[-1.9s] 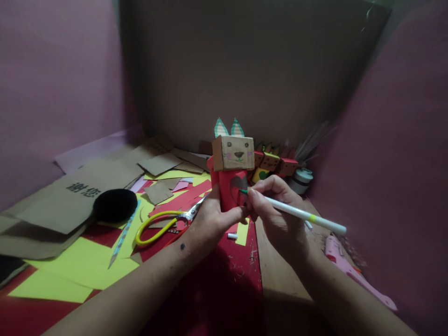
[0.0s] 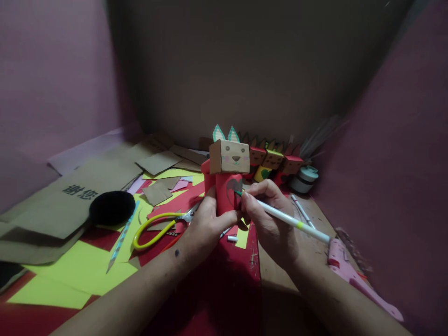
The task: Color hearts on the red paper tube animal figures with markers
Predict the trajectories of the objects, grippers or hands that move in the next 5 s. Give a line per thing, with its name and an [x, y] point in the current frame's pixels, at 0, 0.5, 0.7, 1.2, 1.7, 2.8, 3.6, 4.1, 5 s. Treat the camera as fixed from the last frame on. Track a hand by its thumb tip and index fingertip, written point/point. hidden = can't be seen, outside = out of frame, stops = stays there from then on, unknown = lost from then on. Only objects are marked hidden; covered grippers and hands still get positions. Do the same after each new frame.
white marker with green tip: [283, 217] [284, 219] [287, 216] [288, 220] [286, 221] [285, 224] [283, 225] stops
left hand: [246, 214]/[243, 204] [250, 213]/[246, 202] [248, 214]/[245, 202] [251, 216]/[245, 196] [252, 216]/[243, 194] [251, 218]/[241, 193] [249, 217]/[243, 193] [248, 217]/[242, 193] [251, 217]/[246, 194]
right hand: [241, 196]/[246, 202] [241, 200]/[249, 206] [246, 195]/[253, 202] [246, 197]/[252, 203] [242, 201]/[249, 206] [244, 204]/[249, 202] [247, 207]/[250, 207] [245, 207]/[248, 208] [243, 210]/[246, 211]

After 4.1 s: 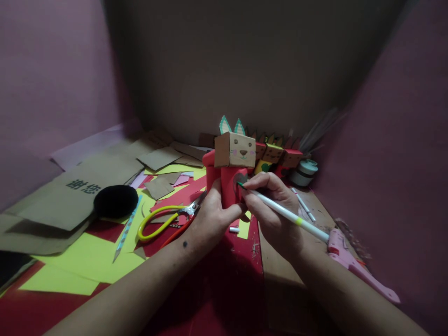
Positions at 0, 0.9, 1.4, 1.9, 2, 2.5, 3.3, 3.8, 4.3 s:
white marker with green tip: [283, 211] [283, 213] [284, 209] [284, 207] [284, 208] [286, 207] [310, 196] [292, 205] [290, 202]
left hand: [249, 205]/[243, 183] [252, 206]/[246, 184] [253, 206]/[245, 184] [250, 207]/[244, 187] [251, 208]/[244, 186] [251, 207]/[245, 187] [253, 204]/[250, 194] stops
right hand: [246, 196]/[249, 196] [244, 198]/[247, 199] [249, 191]/[252, 191] [249, 190]/[253, 191] [249, 192]/[253, 192] [251, 191]/[255, 190] [263, 177]/[270, 178] [249, 188]/[256, 189] [250, 184]/[257, 189]

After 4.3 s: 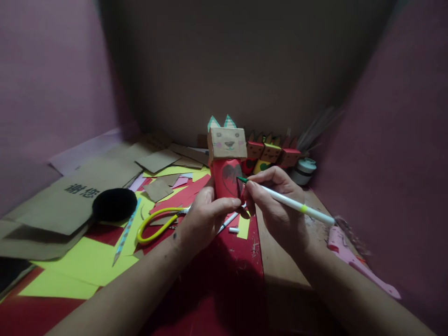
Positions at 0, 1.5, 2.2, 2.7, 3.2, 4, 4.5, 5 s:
white marker with green tip: [286, 201] [290, 203] [292, 204] [292, 207] [291, 210] [289, 211] [283, 204] [279, 195]
left hand: [246, 201]/[250, 196] [248, 205]/[252, 197] [251, 204]/[252, 193] [248, 205]/[253, 199] [248, 203]/[248, 201] [248, 204]/[243, 211] [242, 200]/[246, 196] [242, 199]/[245, 199]
right hand: [247, 183]/[254, 188] [251, 196]/[251, 195] [254, 198]/[256, 194] [252, 197]/[254, 196] [252, 198]/[254, 198] [250, 202]/[251, 203] [244, 200]/[245, 200] [244, 187]/[244, 190]

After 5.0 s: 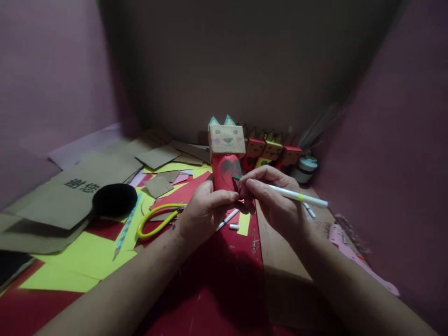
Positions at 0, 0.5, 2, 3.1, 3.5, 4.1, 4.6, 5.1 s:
red paper tube animal with cardboard head and teal striped ears: [226, 159] [226, 159] [225, 157] [227, 158] [227, 158] [228, 159] [233, 153] [266, 181]
white marker with green tip: [281, 191] [282, 193] [288, 194] [286, 196] [286, 195] [283, 194] [300, 187] [338, 257]
left hand: [243, 195]/[246, 194] [242, 194]/[244, 194] [242, 192]/[246, 188] [242, 192]/[245, 187] [244, 194]/[246, 189] [243, 194]/[246, 188] [245, 196]/[250, 186] [271, 233]/[274, 221]
right hand: [246, 183]/[245, 186] [243, 189]/[244, 187] [252, 181]/[247, 189] [250, 183]/[256, 188] [250, 181]/[257, 188] [249, 181]/[256, 189] [264, 174]/[261, 173] [295, 235]/[293, 234]

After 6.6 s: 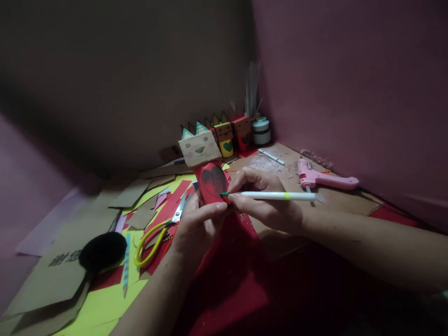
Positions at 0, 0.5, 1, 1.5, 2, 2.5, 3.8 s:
left hand: [232, 204]/[225, 188] [232, 204]/[224, 181] [231, 203]/[225, 188] [231, 203]/[225, 182] [230, 204]/[223, 180] [229, 204]/[226, 189] [231, 204]/[225, 179]

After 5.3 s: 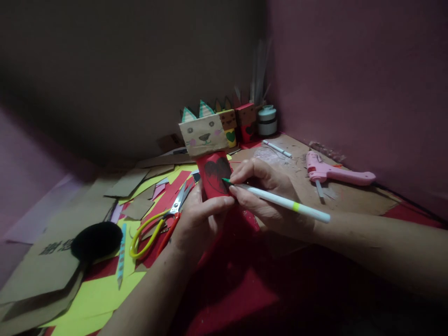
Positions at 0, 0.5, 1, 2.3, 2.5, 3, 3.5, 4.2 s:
white marker with green tip: [276, 199] [274, 199] [275, 196] [275, 188] [277, 188] [278, 188] stops
left hand: [240, 199]/[232, 173] [240, 196]/[230, 163] [240, 198]/[231, 166] [238, 198]/[234, 183] [237, 199]/[232, 180] [237, 198]/[235, 183] [236, 199]/[237, 179] [235, 200]/[230, 178]
right hand: [232, 190]/[237, 189] [229, 193]/[234, 194] [231, 191]/[234, 189] [231, 189]/[240, 189] [234, 190]/[243, 192] stops

